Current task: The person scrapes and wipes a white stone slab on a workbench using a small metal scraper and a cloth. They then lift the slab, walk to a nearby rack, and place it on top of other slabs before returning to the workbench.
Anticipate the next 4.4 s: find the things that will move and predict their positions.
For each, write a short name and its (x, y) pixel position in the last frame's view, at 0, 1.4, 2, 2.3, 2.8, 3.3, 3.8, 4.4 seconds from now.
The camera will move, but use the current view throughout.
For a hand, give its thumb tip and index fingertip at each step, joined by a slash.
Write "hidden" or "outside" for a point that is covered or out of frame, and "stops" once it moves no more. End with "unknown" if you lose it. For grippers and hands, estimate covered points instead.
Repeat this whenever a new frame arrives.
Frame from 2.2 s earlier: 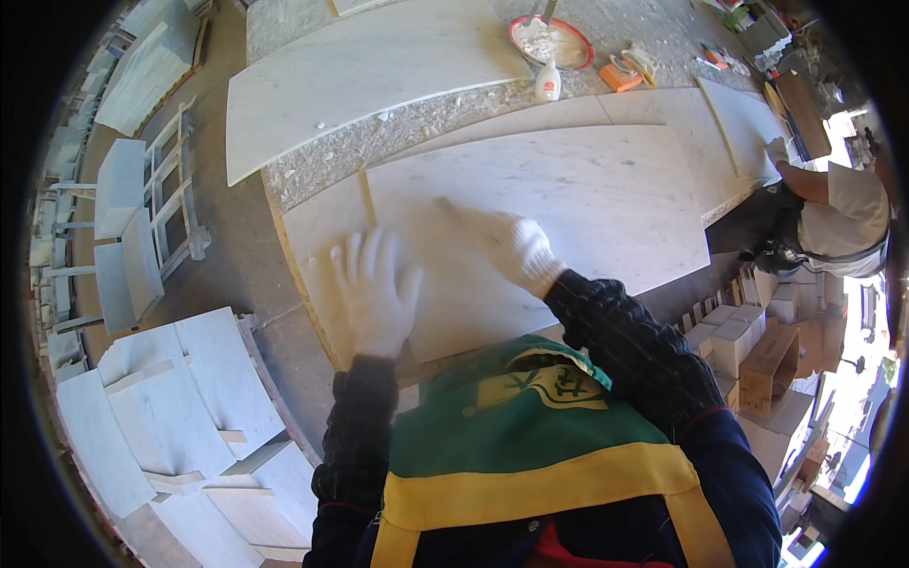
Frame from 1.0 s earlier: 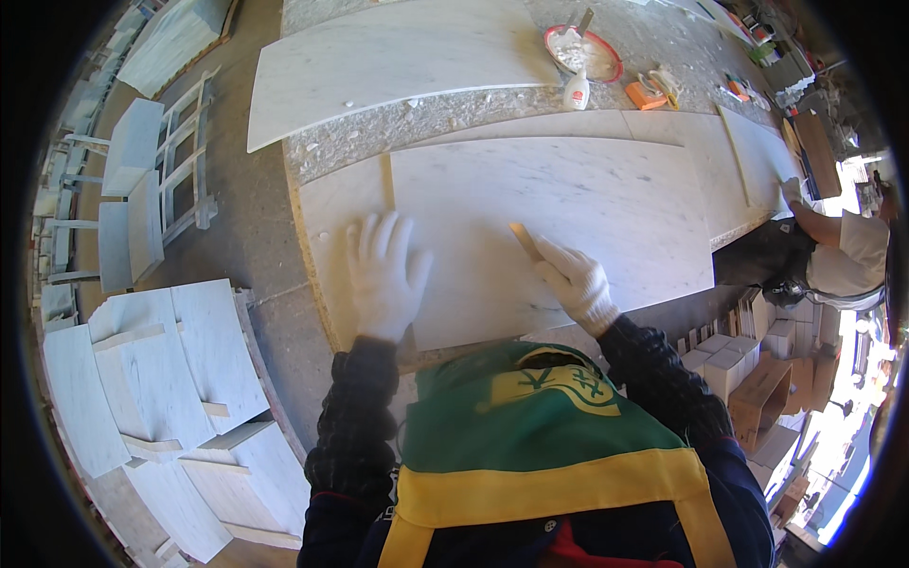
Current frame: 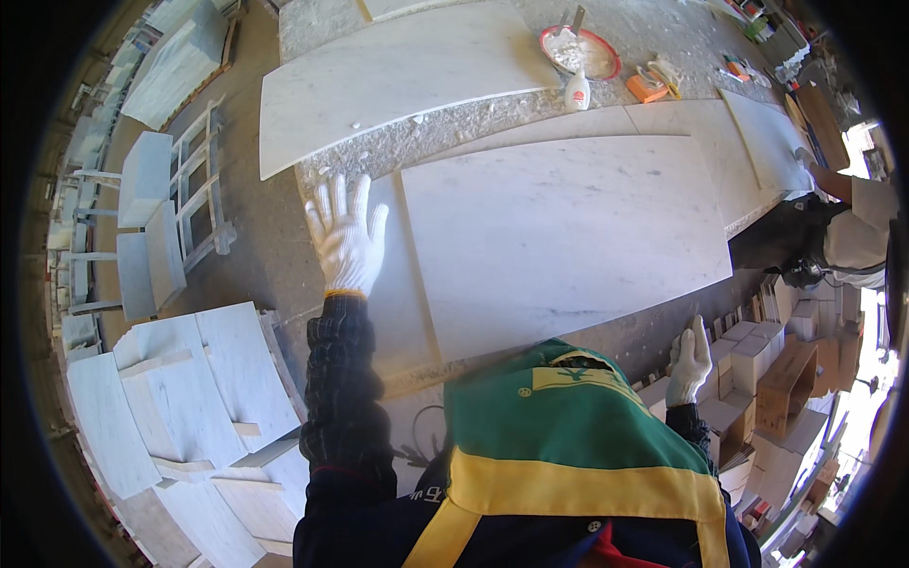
small metal scraper: (697, 335) (657, 372) (661, 346) (658, 341) (672, 328) (732, 295) (704, 142) (587, 82)
left hand: (380, 207)/(357, 178) (433, 366)/(426, 337) (435, 351)/(438, 335) (434, 351)/(437, 334) (428, 353)/(435, 335) (402, 328)/(393, 310) (413, 318)/(403, 299) (417, 323)/(411, 302)
right hand: (690, 330)/(697, 316) (665, 357)/(670, 345) (657, 346)/(664, 336) (654, 346)/(661, 337) (668, 335)/(672, 329) (726, 305)/(731, 302) (717, 158)/(707, 145) (599, 89)/(596, 85)

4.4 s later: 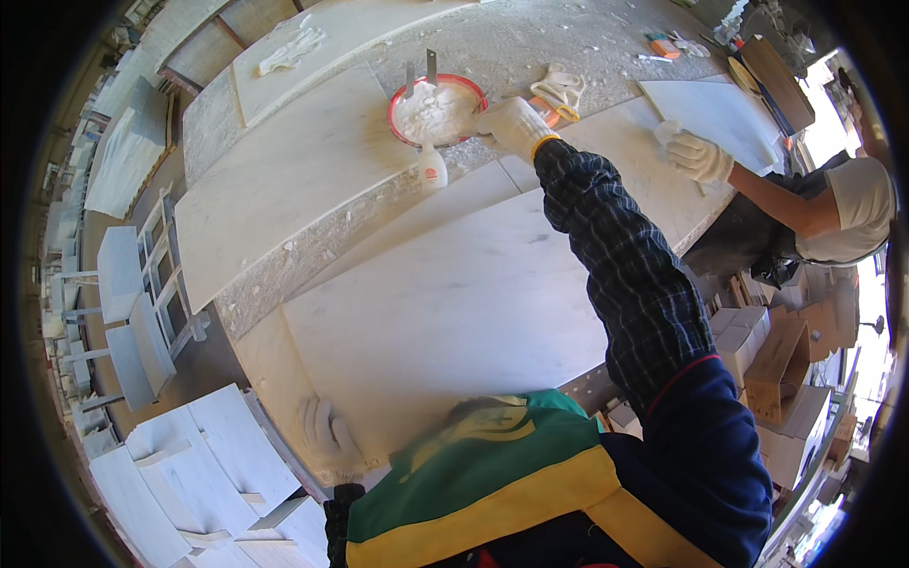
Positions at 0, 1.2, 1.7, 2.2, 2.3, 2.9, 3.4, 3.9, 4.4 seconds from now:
white marble slab: (447, 312) (470, 290) (489, 303) (501, 305) (501, 298) (496, 296) (494, 299) (484, 291) (480, 288)
left hand: (339, 422)/(329, 406) (319, 408)/(308, 384) (318, 415)/(328, 384) (330, 416)/(341, 394) (333, 414)/(341, 392) (385, 425)/(331, 383) (383, 425)/(330, 385) (330, 395)/(326, 379) (312, 387)/(301, 363)
right hand: (480, 136)/(478, 130) (547, 369)/(527, 365) (568, 364)/(556, 362) (577, 368)/(566, 367) (574, 365)/(564, 365) (567, 365)/(559, 364) (561, 363)/(552, 358) (536, 385)/(541, 367) (545, 376)/(534, 365)

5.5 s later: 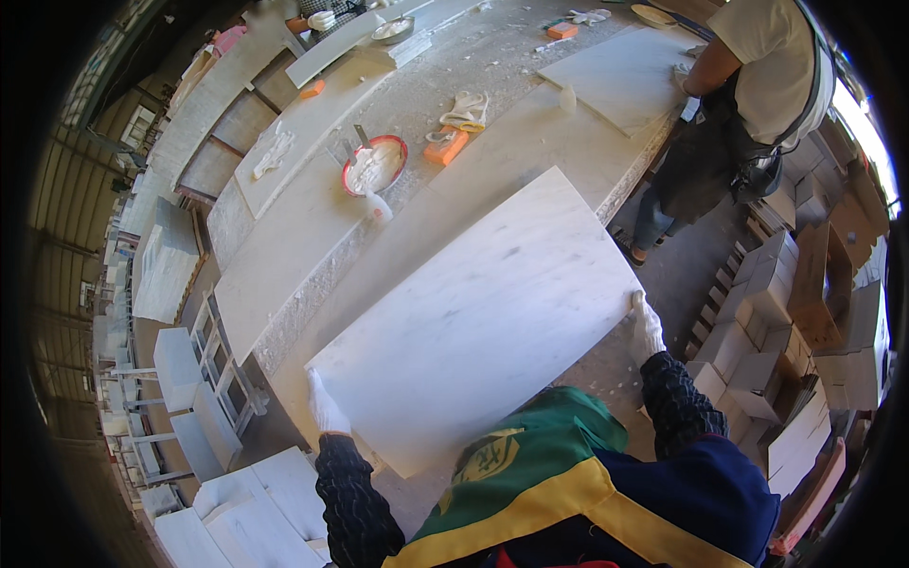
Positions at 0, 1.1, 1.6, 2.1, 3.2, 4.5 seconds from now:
white marble slab: (476, 315) (469, 379) (381, 524) (347, 564) (250, 549) (235, 542)
left hand: (306, 369)/(327, 362) (348, 488)/(342, 481) outside outside outside outside
right hand: (636, 293)/(624, 295) (617, 289)/(610, 276) (448, 372)/(437, 346) (297, 425)/(312, 450) (183, 475)/(195, 487) (189, 487)/(199, 494)

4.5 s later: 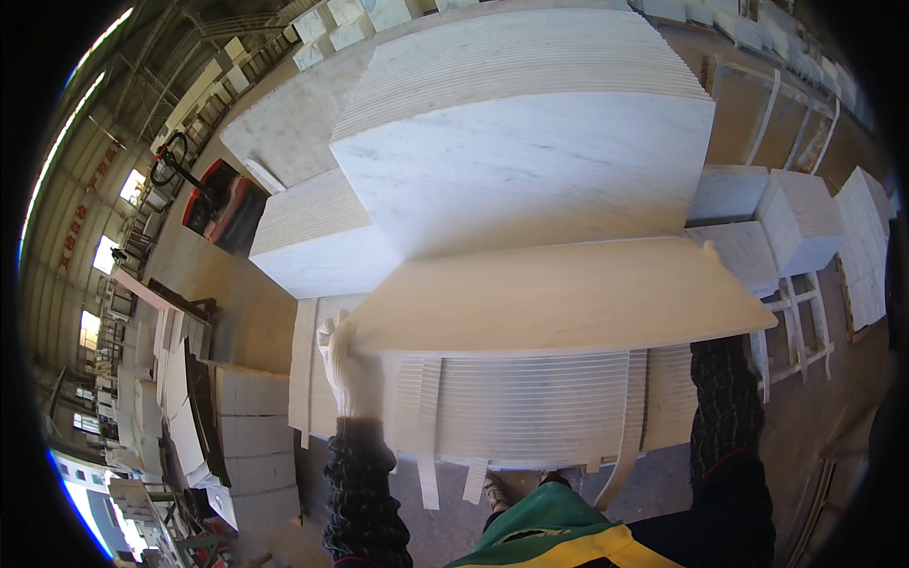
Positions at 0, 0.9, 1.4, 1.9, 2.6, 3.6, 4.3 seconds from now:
white marble slab: (554, 298) (542, 181) (540, 184) (531, 186) (547, 177) (578, 175) (578, 175)
left hand: (343, 322)/(341, 318) (353, 247)/(343, 249) (448, 373)/(437, 352) (478, 367)/(468, 342) (469, 372)/(459, 342) (575, 481)/(585, 460) (635, 389)/(623, 378)
right hand: (710, 244)/(683, 244) (705, 244)/(688, 242) (717, 250)/(706, 241) (704, 223)/(697, 222) (697, 223)/(692, 224) (641, 552)/(632, 557) (719, 557)/(712, 562)

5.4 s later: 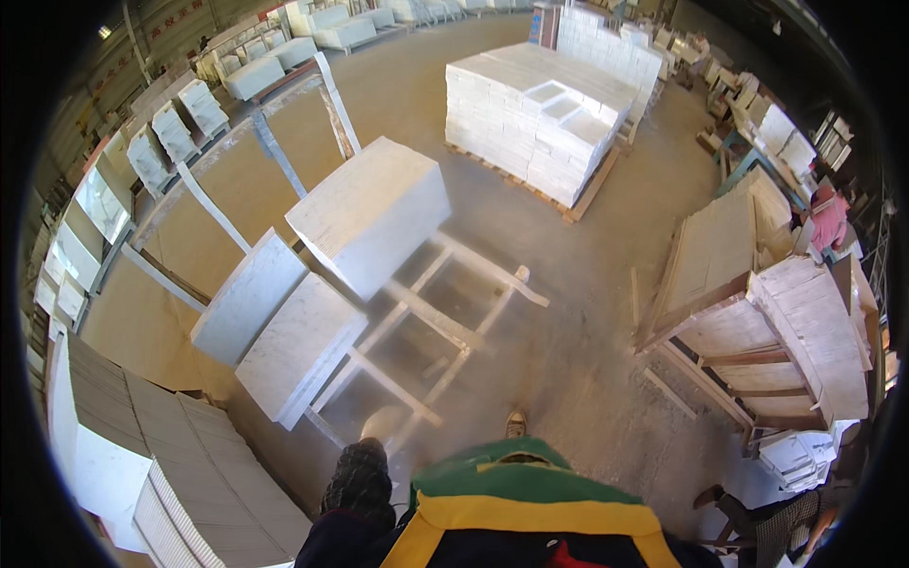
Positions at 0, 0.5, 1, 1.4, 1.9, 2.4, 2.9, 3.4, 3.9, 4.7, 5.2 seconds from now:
small metal scraper: hidden (595, 333) (589, 304) hidden hidden hidden hidden hidden hidden hidden hidden
white marble slab: (399, 233) (399, 233) (399, 233) (399, 233) (399, 234) (405, 232) (425, 257) (458, 282) (464, 410) outside outside
left hand: (402, 424)/(405, 423) (423, 399)/(425, 391) (401, 377)/(398, 377) (374, 365)/(372, 368) (340, 295)/(333, 315) (337, 294)/(341, 309) (362, 324)/(363, 332) (478, 418)/(482, 432) (597, 509)/(585, 504) (616, 539)/(608, 536) outside
right hand: (580, 492)/(582, 489) (581, 314)/(580, 328) (573, 299)/(573, 303) (492, 229)/(501, 239) (449, 181)/(459, 183) (466, 177)/(469, 184) (494, 186)/(485, 200) (444, 174)/(452, 193) (321, 252)/(356, 272) outside unknown

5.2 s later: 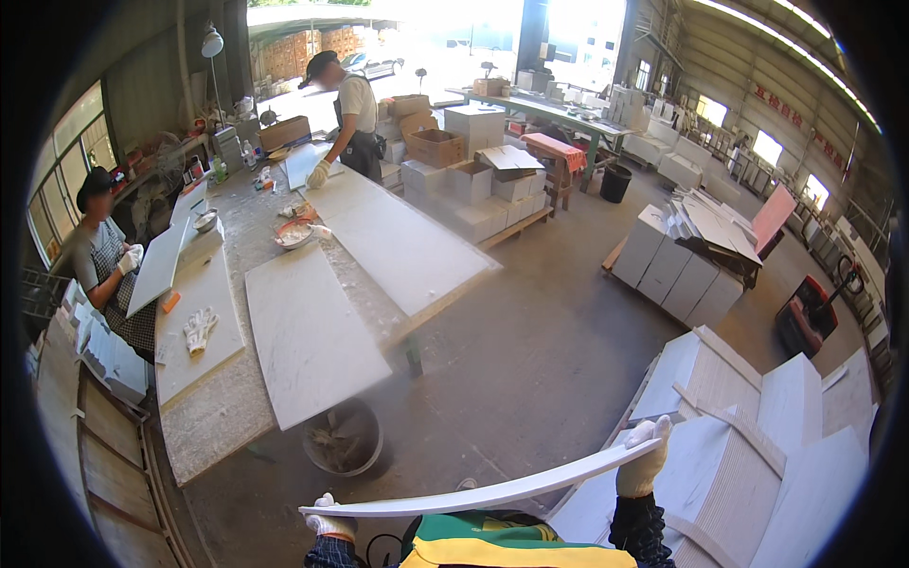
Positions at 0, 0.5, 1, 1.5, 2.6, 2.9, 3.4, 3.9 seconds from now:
white marble slab: (494, 490) (551, 372) (531, 290) (509, 221) (406, 216) (387, 230) (386, 247) (391, 240)
left hand: (316, 494)/(322, 505) (368, 440)/(382, 446) (416, 439)/(410, 428) (500, 326)/(477, 337) (444, 263)/(439, 289) (410, 267)/(409, 293) (404, 289)/(406, 315) (397, 282)/(394, 298)
right hand: (672, 422)/(638, 442) (669, 280)/(646, 300) (578, 196)/(570, 208) (514, 155)/(507, 166) (360, 169)/(359, 180) (339, 190)/(339, 200) (399, 210)/(384, 207) (392, 200)/(381, 199)

